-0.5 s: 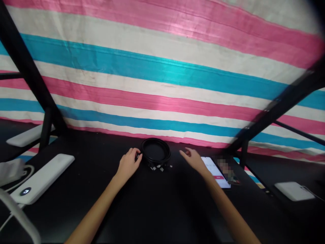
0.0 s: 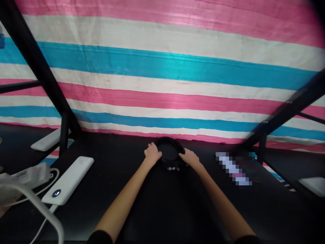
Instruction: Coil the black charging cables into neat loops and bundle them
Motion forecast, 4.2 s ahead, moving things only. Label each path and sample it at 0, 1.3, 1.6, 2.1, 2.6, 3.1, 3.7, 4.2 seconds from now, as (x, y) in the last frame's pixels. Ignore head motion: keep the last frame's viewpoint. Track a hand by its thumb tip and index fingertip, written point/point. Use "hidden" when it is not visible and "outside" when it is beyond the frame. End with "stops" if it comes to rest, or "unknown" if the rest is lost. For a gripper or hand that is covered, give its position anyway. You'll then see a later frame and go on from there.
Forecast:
bunch of coiled black cables: (169, 152) (169, 153) (169, 152) (139, 151) (121, 148) (125, 150) stops
single black charging cable: hidden hidden hidden hidden hidden (120, 137) (107, 127) (145, 121)
left hand: (159, 151)/(153, 146) (142, 151)/(140, 153) (149, 148)/(148, 150) (124, 149)/(124, 143) (131, 152)/(128, 150) (129, 142)/(123, 147) (113, 126)/(115, 130) (137, 129)/(143, 143)
right hand: (179, 154)/(181, 152) (186, 154)/(185, 151) (183, 151)/(182, 153) (147, 152)/(149, 148) (155, 146)/(152, 144) (165, 139)/(162, 137) (173, 136)/(169, 135) (169, 140)/(164, 130)

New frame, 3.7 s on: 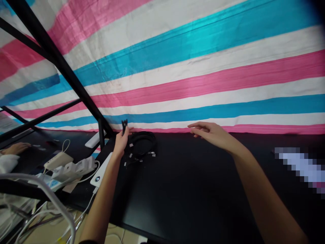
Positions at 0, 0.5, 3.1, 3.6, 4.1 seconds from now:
single black charging cable: (124, 127) (141, 116) (208, 106) (179, 138) (208, 136)
left hand: (129, 126)/(133, 129) (131, 125)/(143, 139) (108, 119)/(116, 118) (96, 118)/(105, 116) (132, 109)/(141, 110)
right hand: (191, 129)/(188, 129) (179, 135)/(175, 124) unknown

